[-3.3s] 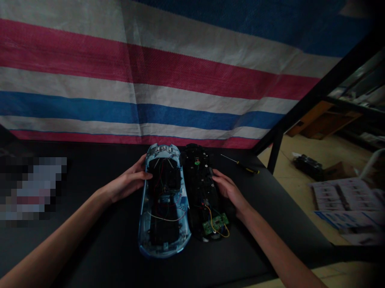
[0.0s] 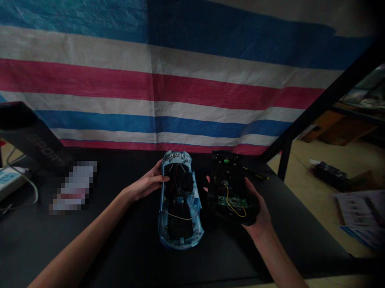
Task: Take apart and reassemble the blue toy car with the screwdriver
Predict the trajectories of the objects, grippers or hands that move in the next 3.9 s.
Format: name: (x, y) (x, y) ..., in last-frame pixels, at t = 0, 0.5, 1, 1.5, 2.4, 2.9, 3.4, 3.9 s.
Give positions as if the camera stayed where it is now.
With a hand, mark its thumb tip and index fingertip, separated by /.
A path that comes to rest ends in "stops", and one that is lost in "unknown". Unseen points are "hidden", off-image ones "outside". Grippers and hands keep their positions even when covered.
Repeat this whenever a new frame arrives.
blue toy car body shell: (179, 198) (179, 198) (169, 200) (164, 198) stops
black toy car chassis: (231, 189) (204, 186) (182, 202) (181, 199) stops
right hand: (244, 175)/(220, 172) (206, 169)/(203, 157) (167, 180)/(183, 167) (194, 179)/(185, 163) (205, 193)/(206, 192) (206, 192)/(205, 194) (198, 182)/(200, 186) (195, 185)/(198, 187)

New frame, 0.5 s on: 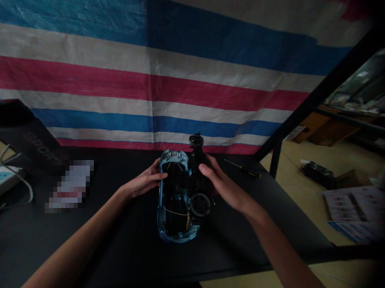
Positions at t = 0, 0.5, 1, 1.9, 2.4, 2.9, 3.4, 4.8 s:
blue toy car body shell: (176, 196) (166, 198) (162, 196) (162, 195) (161, 195) (161, 195) (160, 195) hidden
black toy car chassis: (200, 182) (179, 198) (179, 195) stops
black-handled screwdriver: (210, 189) (210, 189) (210, 189) (210, 189) (210, 189) (210, 189) (210, 189) (205, 165)
right hand: (202, 166)/(199, 155) (165, 178)/(180, 166) (191, 176)/(182, 162) (201, 190)/(202, 190) (203, 190)/(202, 192) (195, 180)/(197, 184) (192, 182)/(195, 184) (205, 170)/(212, 159)

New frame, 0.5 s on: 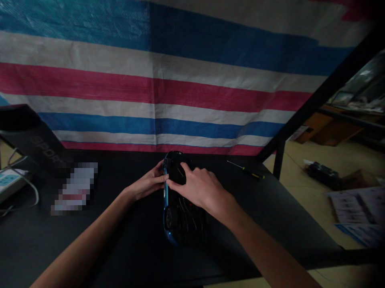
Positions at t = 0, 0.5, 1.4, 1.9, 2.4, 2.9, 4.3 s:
black-handled screwdriver: (214, 190) (214, 190) (214, 190) (214, 190) (214, 190) (214, 190) (209, 167)
right hand: (168, 180)/(183, 167) (194, 178)/(185, 163) (204, 192)/(205, 192) (206, 191)/(205, 193) (198, 181)/(200, 185) (195, 184)/(198, 186) (208, 171)/(215, 161)

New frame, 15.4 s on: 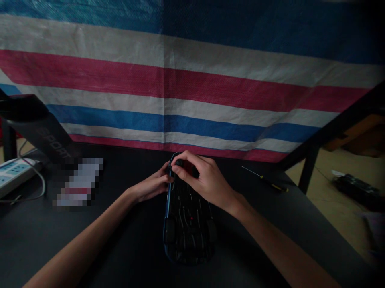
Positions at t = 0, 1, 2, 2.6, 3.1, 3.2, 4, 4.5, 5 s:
black-handled screwdriver: (180, 166) (181, 171) (179, 178) (180, 177) (179, 177) (180, 178) (177, 186) (178, 183) (181, 181)
right hand: (173, 169)/(172, 168) (173, 177)/(171, 175) (170, 181)/(166, 178) (176, 182)/(165, 174) (169, 183)/(166, 176) (170, 181)/(172, 178) (167, 189)/(165, 186) (170, 182)/(166, 181) (171, 180)/(170, 176)

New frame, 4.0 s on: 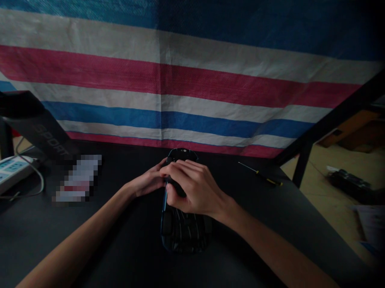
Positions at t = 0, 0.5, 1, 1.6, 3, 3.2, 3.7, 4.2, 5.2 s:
black-handled screwdriver: (173, 181) (174, 178) (178, 176) (175, 175) (181, 162) (207, 167) (207, 191) (209, 198) (209, 198)
left hand: (168, 173)/(173, 159) (168, 174)/(174, 159) (170, 175)/(175, 161) (169, 173)/(173, 160) (170, 174)/(175, 160) (170, 176)/(175, 161) (170, 175)/(177, 157) (165, 161)/(167, 153) (166, 170)/(170, 165)
right hand: (163, 184)/(162, 180) (166, 177)/(162, 176) (168, 175)/(167, 172) (165, 177)/(165, 174) (170, 159)/(175, 160) (207, 149)/(204, 154) (202, 182)/(201, 171) (207, 167)/(201, 169) (201, 172)/(196, 169)

